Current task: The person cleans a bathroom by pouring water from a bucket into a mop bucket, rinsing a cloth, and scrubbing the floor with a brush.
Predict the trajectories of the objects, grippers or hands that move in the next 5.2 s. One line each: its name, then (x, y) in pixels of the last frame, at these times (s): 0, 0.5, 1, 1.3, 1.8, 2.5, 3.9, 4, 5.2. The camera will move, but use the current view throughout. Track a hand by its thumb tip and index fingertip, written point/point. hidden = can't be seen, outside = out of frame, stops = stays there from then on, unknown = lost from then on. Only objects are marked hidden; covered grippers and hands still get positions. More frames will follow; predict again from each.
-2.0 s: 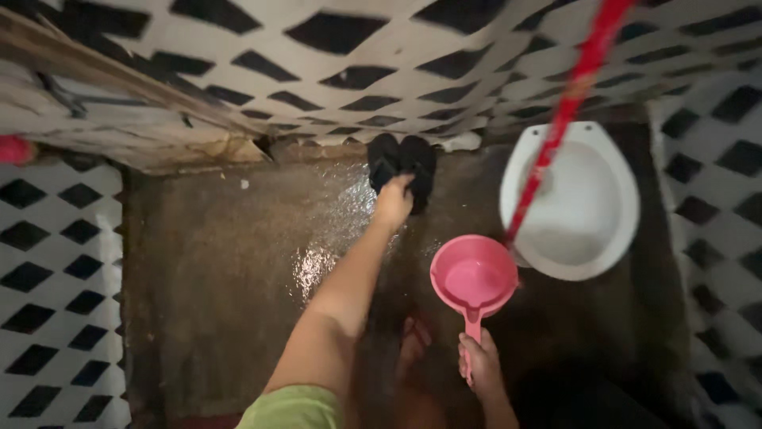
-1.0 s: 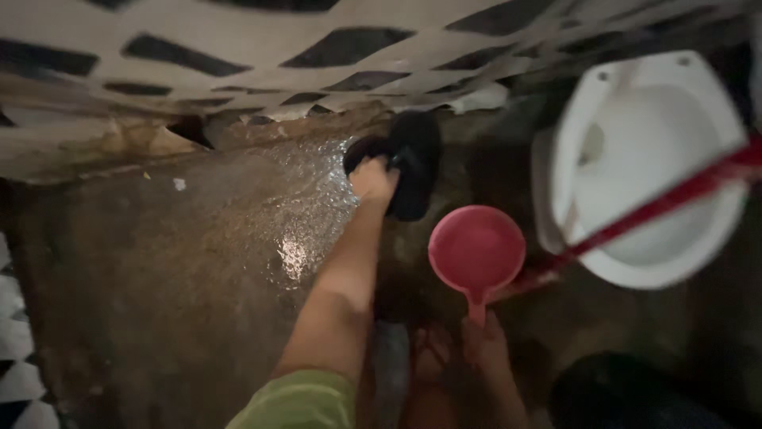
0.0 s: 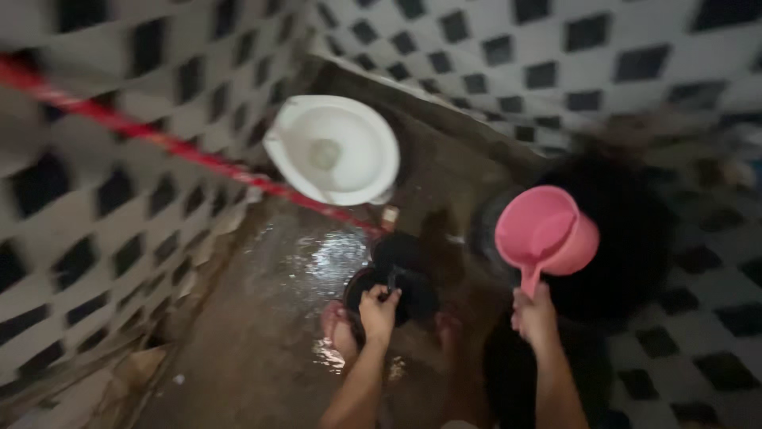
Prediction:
pink plastic water dipper: (544, 234) (539, 250) (545, 242) (454, 264) (305, 332) outside outside outside outside
pair of black flip-flops: (393, 280) (466, 246) (434, 283) (395, 325) (260, 392) outside outside outside outside
left hand: (397, 290)/(387, 291) (449, 263)/(436, 265) (431, 288)/(418, 291) (407, 306)/(395, 309) (300, 347)/(289, 342) outside outside outside outside
right hand: (516, 289)/(524, 290) (516, 268)/(519, 268) (564, 306)/(576, 309) (504, 316)/(510, 310) (379, 373)/(390, 357) outside outside outside outside

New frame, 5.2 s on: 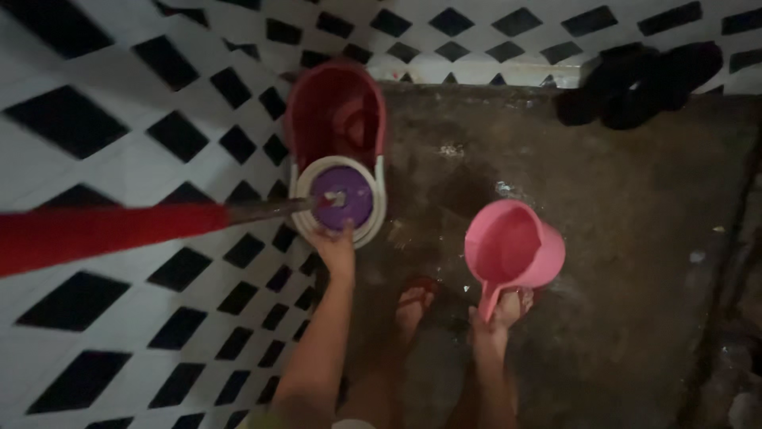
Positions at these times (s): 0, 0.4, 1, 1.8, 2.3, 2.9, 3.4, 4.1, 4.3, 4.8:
pink plastic water dipper: (512, 247) (480, 237) (471, 258) (576, 304) (531, 249) (440, 186) (561, 269) (559, 316) (584, 306) (667, 335)
red mop bucket with white spinner: (337, 149) (321, 152) (363, 176) (412, 197) (414, 212) (354, 184) (489, 205) (601, 226) (594, 227) (567, 212)
spin mop with purple head and red-grip steel handle: (268, 210) (282, 161) (303, 186) (370, 178) (295, 190) (245, 215) (387, 183) (568, 85) (564, 75) (612, 85)
left hand: (347, 219)/(320, 221) (283, 166)/(284, 178) (314, 185)/(318, 192) (417, 200)/(406, 209) (381, 206)/(371, 220) (293, 212)/(290, 224) (434, 202)/(427, 217) (659, 134)/(631, 120) (628, 129)/(596, 105) (641, 142)/(620, 121)
right hand: (473, 310)/(482, 307) (444, 300)/(452, 297) (439, 315)/(447, 315) (530, 338)/(533, 346) (510, 294)/(510, 295) (403, 229)/(410, 229) (493, 264)/(503, 264) (542, 259)/(536, 260) (545, 264)/(540, 268) (567, 322)/(578, 323)

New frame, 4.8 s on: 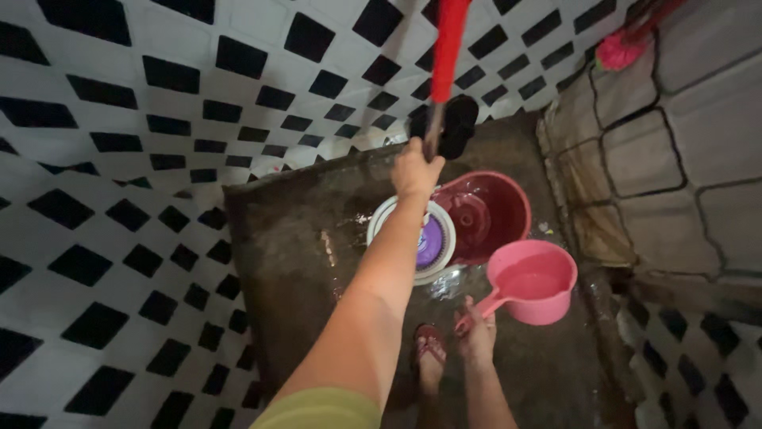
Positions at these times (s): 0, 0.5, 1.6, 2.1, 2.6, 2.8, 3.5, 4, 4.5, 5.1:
pink plastic water dipper: (531, 282) (515, 258) (417, 276) outside outside outside outside outside outside outside
spin mop with purple head and red-grip steel handle: (433, 131) (395, 141) (419, 145) stops
left hand: (436, 158)/(419, 150) (407, 155)/(392, 150) (358, 350)/(349, 345) outside outside outside outside outside outside outside
right hand: (468, 304)/(477, 302) (464, 307)/(468, 302) (443, 355)/(444, 346) outside outside outside outside outside outside outside

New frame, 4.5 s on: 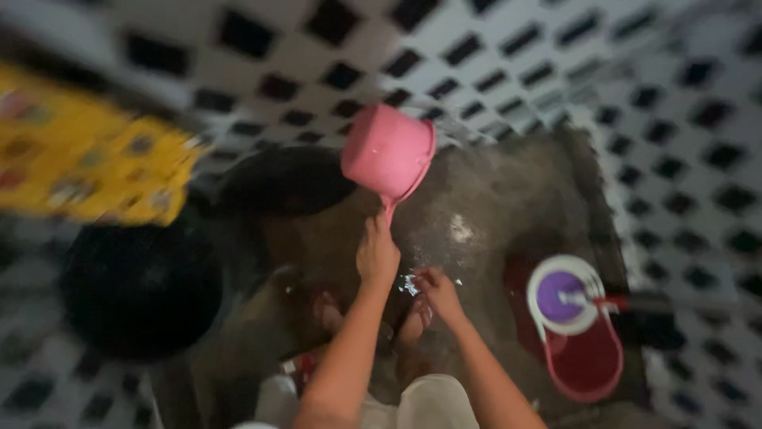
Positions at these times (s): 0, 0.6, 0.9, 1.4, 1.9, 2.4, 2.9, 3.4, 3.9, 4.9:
pink plastic water dipper: (388, 154) (198, 280) (184, 289) (184, 289) (184, 289) (184, 289) (184, 289) (184, 289) (184, 289) hidden
long red-handled floor brush: hidden outside outside outside outside outside (416, 336) (477, 276) (487, 245) (499, 244)
left hand: (386, 236)/(382, 211) (243, 283)/(233, 287) (264, 318)/(252, 314) outside outside outside outside (456, 365)/(454, 335) (456, 289)/(458, 274) (475, 277)/(479, 259)
right hand: (421, 279)/(418, 274) (295, 290)/(293, 287) (298, 300)/(293, 298) (356, 368)/(351, 370) outside outside (418, 290)/(419, 292) (461, 267)/(461, 269) (461, 242)/(468, 240) (482, 243)/(490, 239)

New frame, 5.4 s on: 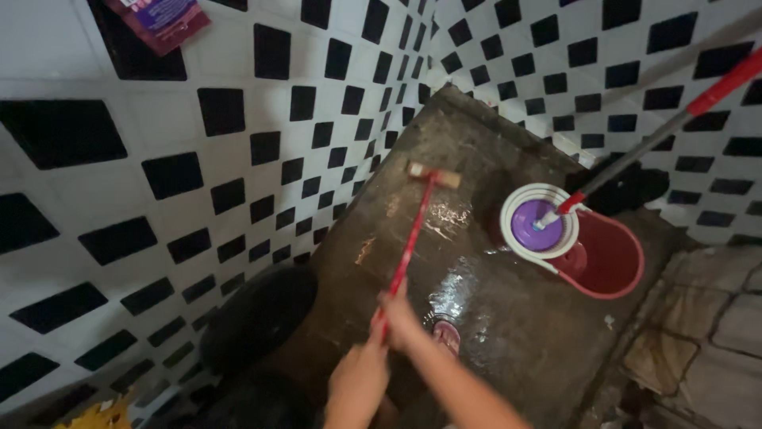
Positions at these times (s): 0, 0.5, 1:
long red-handled floor brush: (406, 256) (405, 243) (418, 191)
left hand: (385, 351)/(380, 318) (383, 334)/(377, 300) (400, 255)/(396, 232)
right hand: (381, 296)/(401, 275) (385, 282)/(408, 259) (402, 216)/(413, 202)

